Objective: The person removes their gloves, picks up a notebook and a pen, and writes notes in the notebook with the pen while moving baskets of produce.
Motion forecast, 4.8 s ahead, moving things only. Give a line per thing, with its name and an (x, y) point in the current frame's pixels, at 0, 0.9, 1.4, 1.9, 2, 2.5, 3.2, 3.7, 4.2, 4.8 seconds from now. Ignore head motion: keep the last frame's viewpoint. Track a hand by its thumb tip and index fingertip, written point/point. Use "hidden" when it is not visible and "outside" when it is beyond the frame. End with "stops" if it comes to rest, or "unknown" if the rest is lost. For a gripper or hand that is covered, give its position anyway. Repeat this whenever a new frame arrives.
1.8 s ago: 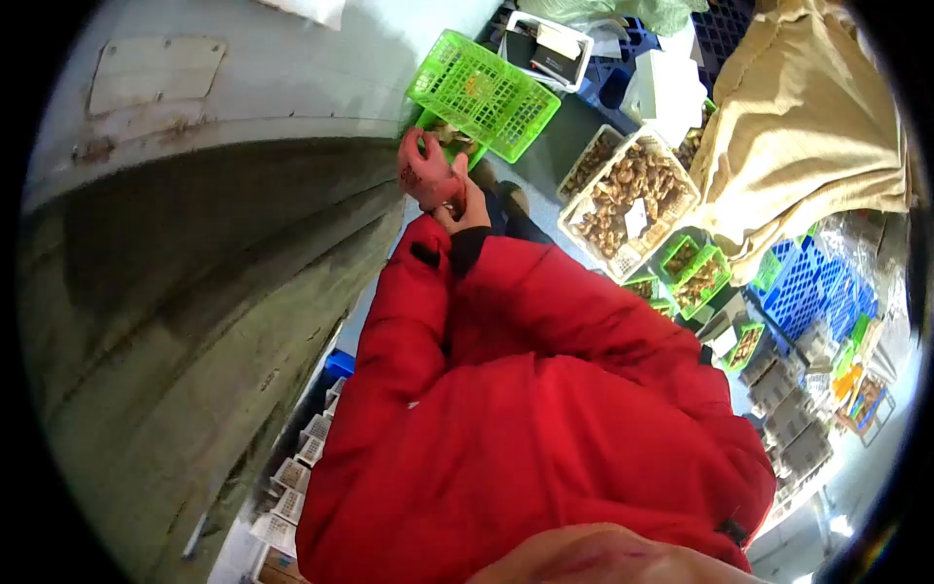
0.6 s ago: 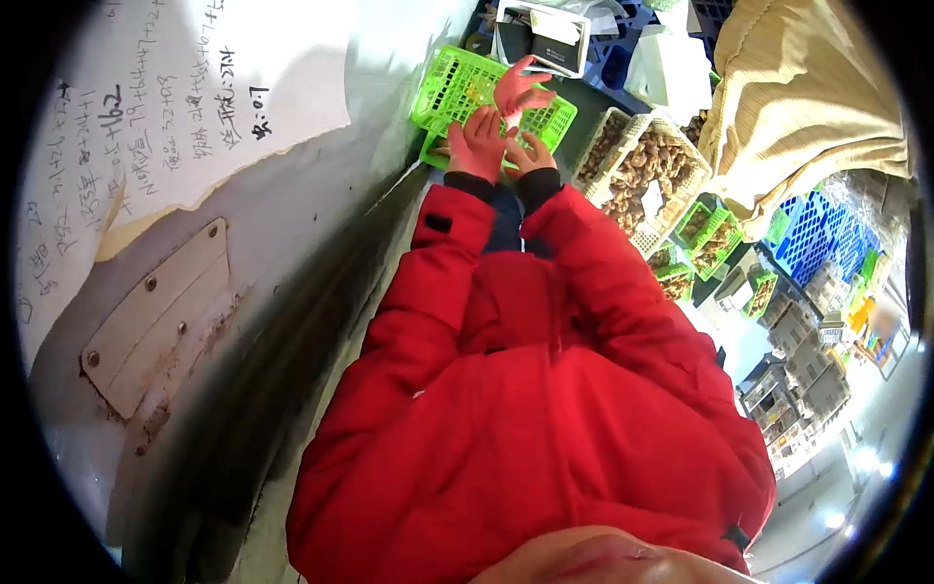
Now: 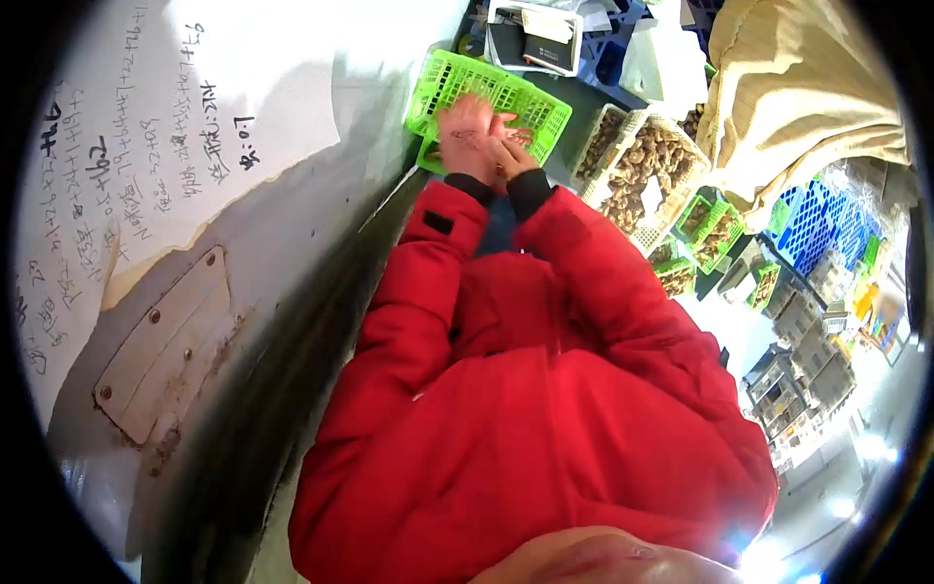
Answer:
white spiral notebook: (547, 23) (547, 23) (542, 33) (530, 25) (531, 26) (595, 21) (730, 275) (698, 353) (675, 387) (670, 420)
pen with black grip: hidden hidden hidden hidden hidden hidden hidden (686, 371) (677, 432) (708, 430)
pink rubber glove: (467, 134) (489, 124) stops
left hand: (497, 122)/(496, 111) (468, 158)/(468, 154) (518, 150)/(518, 150) (515, 143)/(517, 144) (509, 135)/(510, 134) (570, 59)/(570, 11) (678, 285)/(687, 205) (682, 378)/(694, 356) (693, 394)/(693, 377) (705, 410)/(690, 402)
right hand: (493, 146)/(488, 152) (573, 43)/(568, 53) (556, 32)/(562, 45) (549, 29)/(551, 33) (549, 31)/(554, 33) (627, 17)/(609, 9) (811, 281)/(805, 241) (748, 383)/(760, 362) (676, 435)/(686, 431) (704, 431)/(709, 416)

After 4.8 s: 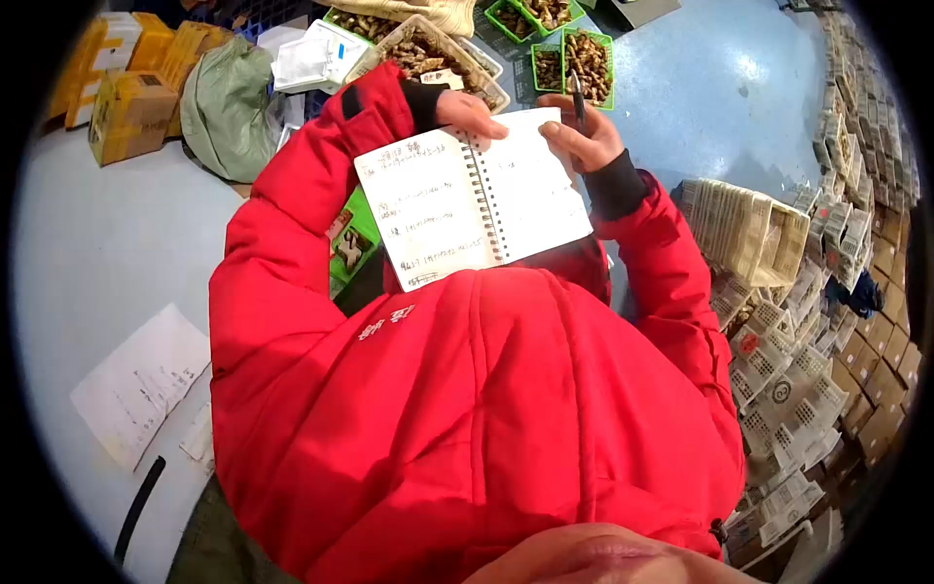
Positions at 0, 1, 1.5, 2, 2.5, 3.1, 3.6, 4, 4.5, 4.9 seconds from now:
white spiral notebook: (479, 200) (611, 179) (631, 166) (633, 169) (638, 171) (636, 166) (640, 162) (639, 161) (630, 163) (623, 167)
pen with black grip: (579, 107) (715, 146) (707, 202) (695, 219) (693, 239) (683, 236) (685, 231) stops
left hand: (490, 126)/(496, 145) (606, 110)/(640, 125) (625, 101)/(667, 132) (624, 111)/(668, 138) (626, 114)/(672, 142) (628, 124)/(663, 138) (635, 117)/(666, 135) (633, 121)/(665, 134) (618, 122)/(654, 131) (610, 117)/(647, 124)
right hand: (556, 123)/(548, 101) (714, 162)/(721, 132) (714, 222)/(710, 167) (692, 218)/(700, 184) (690, 215)/(666, 215) (665, 209)/(660, 207) stops

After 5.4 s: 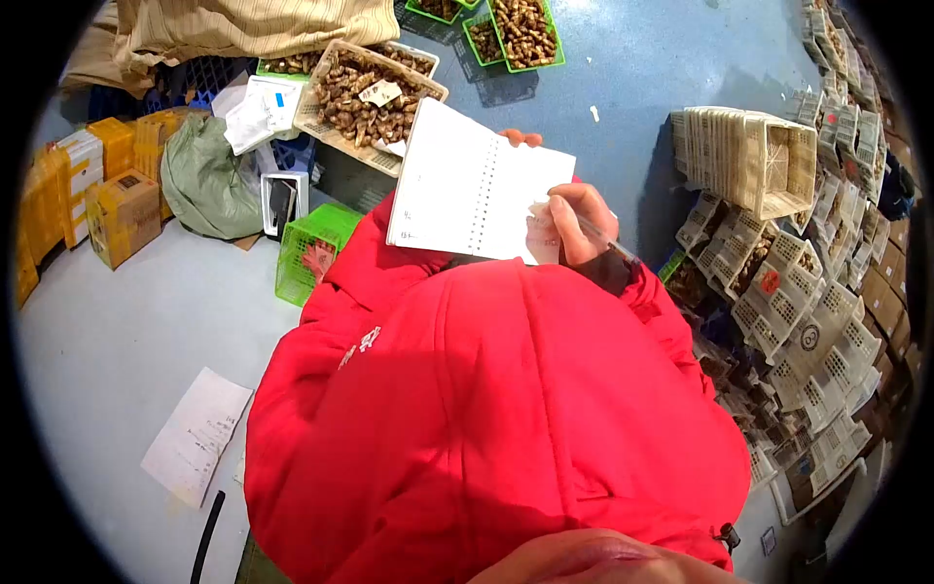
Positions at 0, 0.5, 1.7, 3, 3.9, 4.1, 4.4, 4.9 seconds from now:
white spiral notebook: (483, 188) (477, 194) (561, 86) outside outside outside outside outside
pen with black grip: (595, 234) (616, 206) (611, 33) outside outside outside outside outside
left hand: (454, 147)/(504, 133) (448, 142)/(506, 138) (507, 44)/(557, 39) outside outside outside outside outside
right hand: (560, 205)/(556, 199) (592, 168)/(575, 161) (607, 26)/outside outside outside outside outside outside

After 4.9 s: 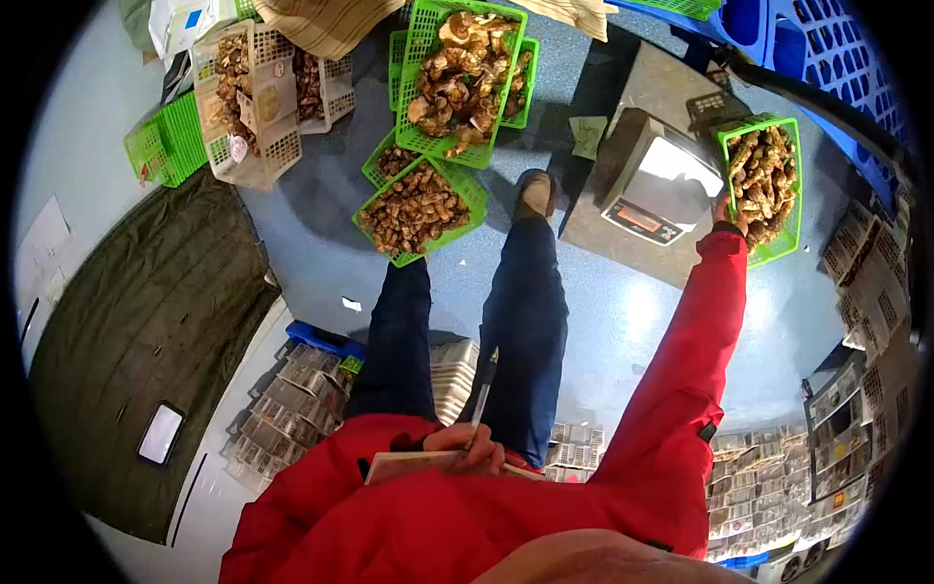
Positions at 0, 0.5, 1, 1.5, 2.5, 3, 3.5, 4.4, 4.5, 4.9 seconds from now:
white spiral notebook: (438, 466) (428, 498) (407, 505) (375, 469) (347, 467) (424, 505) (454, 521) (343, 569) stops
pen with black grip: (482, 399) (475, 430) (443, 433) (397, 396) (373, 413) (457, 448) (488, 459) (371, 563) (373, 562) (392, 562)
green basket of large mushrooms: (762, 187) (771, 216) (663, 93) outside hidden hidden hidden outside hidden hidden
green basket of medium mushrooms: (419, 210) (419, 210) (419, 210) (419, 210) (420, 235) (656, 202) (676, 200) stops
left hand: (472, 425)/(466, 459) (463, 458)/(455, 489) (433, 462)/(422, 494) (394, 424)/(386, 457) (364, 441)/(358, 462) (443, 470)/(437, 494) (474, 480)/(468, 507) (369, 567)/(358, 571) stops
right hand: (740, 210)/(735, 195) (747, 227)/(743, 215) (681, 156)/(672, 142) outside (479, 251)/(488, 229) (700, 280)/(714, 263) (726, 267)/(741, 255) (382, 555)/(375, 557) (382, 553)/(376, 557) (396, 561)/(396, 567)

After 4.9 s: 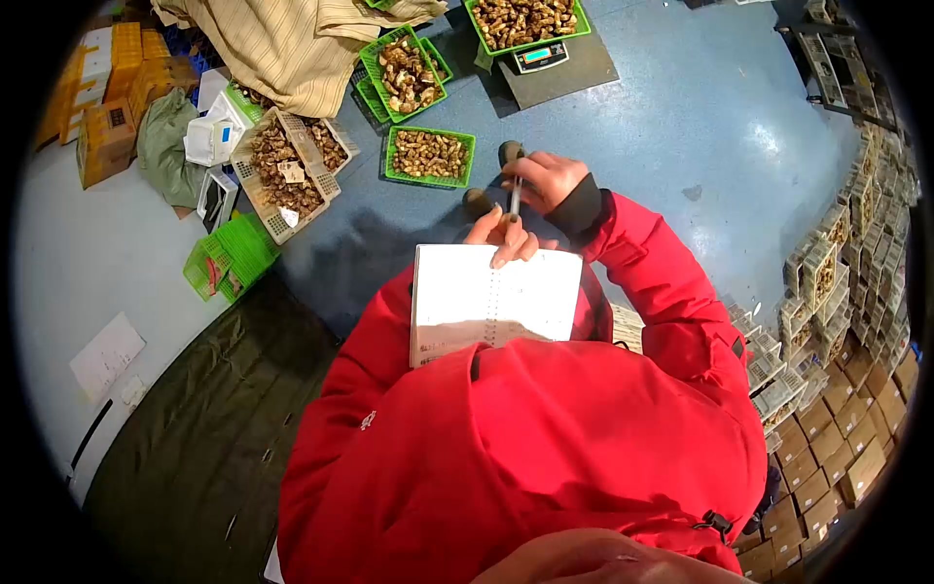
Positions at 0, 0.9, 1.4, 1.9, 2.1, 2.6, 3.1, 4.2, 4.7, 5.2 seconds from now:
white spiral notebook: (495, 299) (438, 291) (437, 307) (436, 310) (438, 314) (423, 304) (417, 310) (435, 306) stops
pen with black grip: (515, 190) (559, 283) (534, 342) (523, 345) (526, 349) (524, 336) (529, 338) (528, 358) stops
left hand: (501, 208)/(500, 244) (430, 194)/(429, 238) (429, 212)/(422, 259) (431, 218)/(424, 260) (439, 223)/(428, 266) (404, 220)/(402, 258) (401, 222)/(400, 265) (420, 222)/(412, 264) stops
right hand: (519, 186)/(516, 174) (558, 266)/(532, 265) (503, 326)/(493, 322) (482, 332)/(478, 325) (486, 334)/(480, 332) (487, 319)/(483, 317) (494, 315)/(489, 315) (486, 339)/(490, 340) (491, 337)/(496, 339) (494, 336)/(497, 339)

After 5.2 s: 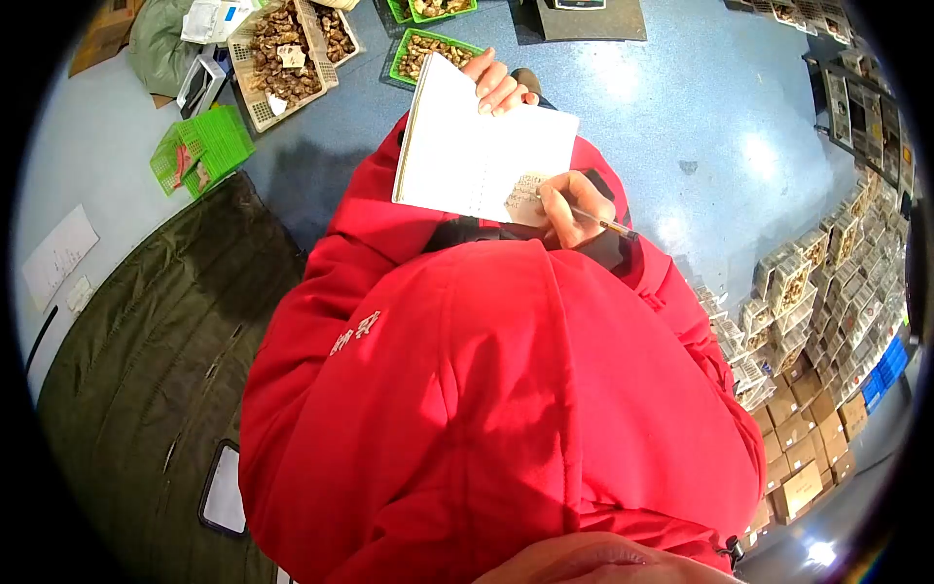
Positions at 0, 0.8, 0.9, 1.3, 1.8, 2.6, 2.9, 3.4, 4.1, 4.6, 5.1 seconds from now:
white spiral notebook: (485, 150) (484, 147) (487, 147) (488, 154) (487, 131) outside outside (442, 63) (402, 158) (402, 164) (407, 158)
pen with black grip: (590, 218) (590, 214) (590, 214) (613, 142) (508, 54) outside outside (439, 41) (400, 150) (406, 155) (411, 151)
green basket of medium mushrooms: outside outside outside outside outside outside outside outside (378, 127) stops
green basket of small mushrooms: (429, 54) (429, 54) (429, 54) (429, 54) (429, 54) (429, 54) (429, 54) (429, 54) (429, 54) (425, 66) (431, 75)
left hand: (493, 56)/(473, 94) (493, 53)/(476, 90) (492, 54)/(477, 89) (509, 54)/(507, 88) (497, 36)/(499, 68) outside outside (433, 55)/(437, 57) (398, 159)/(398, 162) (398, 166)/(400, 168) (404, 159)/(405, 161)
right hand: (549, 189)/(548, 197) (549, 186)/(548, 195) (552, 186)/(550, 196) (577, 93)/(580, 77) (510, 25)/(504, 12) outside outside outside (398, 114)/(402, 109) (426, 60)/(426, 55) (444, 59)/(449, 52)

